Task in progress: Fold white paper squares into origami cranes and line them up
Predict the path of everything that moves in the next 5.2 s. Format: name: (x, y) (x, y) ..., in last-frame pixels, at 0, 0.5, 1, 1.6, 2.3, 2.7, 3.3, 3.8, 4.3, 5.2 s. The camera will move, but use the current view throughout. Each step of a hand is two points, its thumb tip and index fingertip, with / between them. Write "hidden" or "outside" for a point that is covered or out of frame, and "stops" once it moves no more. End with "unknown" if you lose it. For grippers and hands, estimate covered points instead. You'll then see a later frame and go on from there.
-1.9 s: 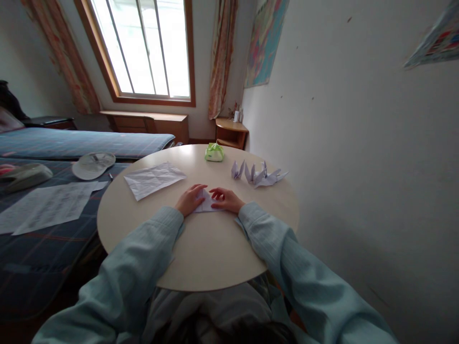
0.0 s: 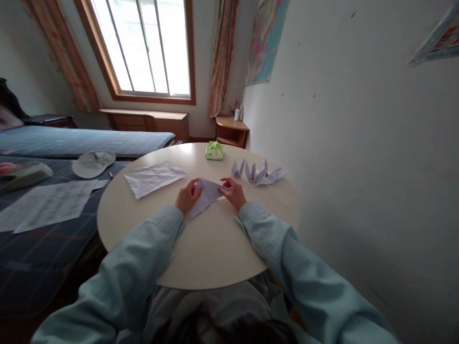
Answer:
right hand: (219, 189)/(220, 181) (221, 186)/(229, 173) (222, 184)/(232, 173) (220, 185)/(228, 174) (217, 188)/(217, 182) (216, 188)/(217, 191) (216, 188)/(214, 187) (216, 188)/(214, 187) (215, 191)/(212, 188) (214, 193)/(210, 190)

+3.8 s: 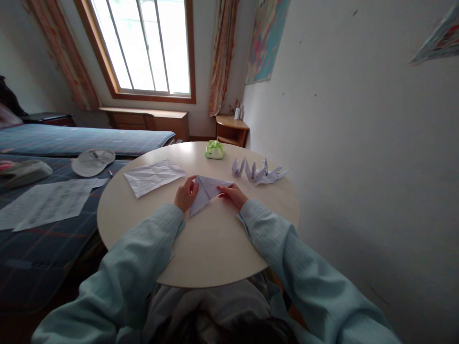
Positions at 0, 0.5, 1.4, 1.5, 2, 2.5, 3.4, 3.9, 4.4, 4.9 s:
left hand: (198, 184)/(198, 178) (199, 185)/(199, 179) (200, 186)/(200, 180) (200, 186)/(200, 180) (200, 187)/(200, 180) (202, 187)/(202, 181) (201, 187)/(203, 182) (199, 185)/(201, 183) (206, 188)/(207, 188) unknown

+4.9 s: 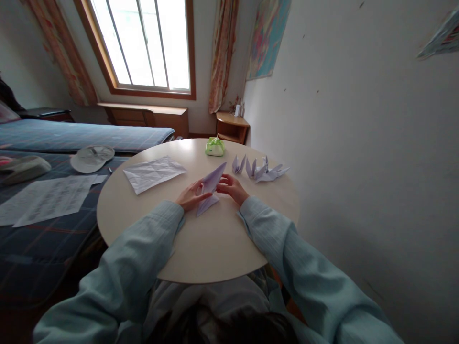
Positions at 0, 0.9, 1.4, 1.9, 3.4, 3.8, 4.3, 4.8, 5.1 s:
right hand: (217, 186)/(218, 177) (216, 184)/(220, 181) (216, 184)/(219, 182) (216, 185)/(217, 183) (214, 187)/(214, 186) (215, 187)/(214, 186) (215, 188)/(214, 186) (215, 186)/(216, 187) (219, 179)/(221, 184)

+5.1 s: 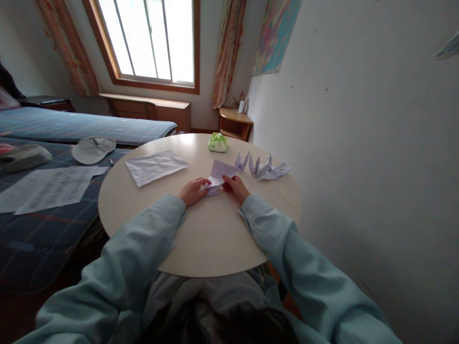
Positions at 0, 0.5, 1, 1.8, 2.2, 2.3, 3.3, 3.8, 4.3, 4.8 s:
left hand: (207, 190)/(212, 184) (208, 190)/(213, 175) (207, 190)/(212, 180) stops
right hand: (221, 175)/(223, 180) (222, 180)/(224, 180) (224, 179)/(229, 174) (227, 177)/(231, 173) (227, 179)/(229, 170) (226, 180)/(226, 172) (220, 186)/(219, 182) stops

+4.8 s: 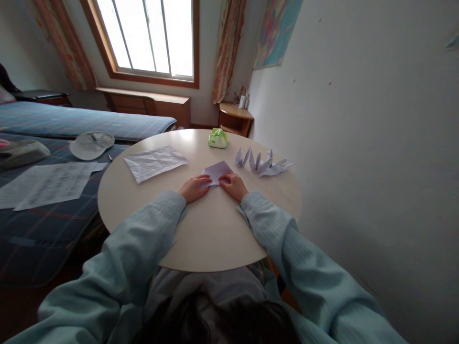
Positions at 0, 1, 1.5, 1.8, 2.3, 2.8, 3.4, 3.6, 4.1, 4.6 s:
left hand: (208, 188)/(214, 182) (209, 183)/(213, 181) (211, 181)/(210, 175) (202, 173)/(204, 172) (210, 185)/(211, 178) (210, 185)/(211, 179) (208, 179)/(209, 174) (208, 179)/(208, 173) (209, 182)/(209, 174) (200, 175)/(205, 172)
right hand: (221, 182)/(218, 180) (220, 183)/(218, 181) (224, 181)/(219, 181) (223, 181)/(219, 181) (233, 172)/(237, 165) (224, 176)/(222, 178) (216, 181)/(218, 176) (216, 183)/(218, 175) (224, 181)/(219, 177) (226, 175)/(226, 170)

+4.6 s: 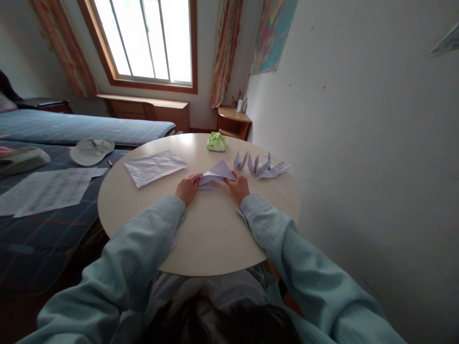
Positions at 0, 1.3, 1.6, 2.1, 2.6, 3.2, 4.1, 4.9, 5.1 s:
partly folded white origami paper: (216, 176) (211, 187) (211, 191) stops
left hand: (199, 179)/(205, 175) (201, 180)/(209, 177) (199, 184)/(208, 182) (197, 189)/(209, 182) (207, 194)/(215, 184) stops
right hand: (225, 178)/(225, 173) (220, 182)/(217, 176) (222, 181)/(215, 179) (222, 188)/(213, 183) (216, 192)/(211, 182) stops

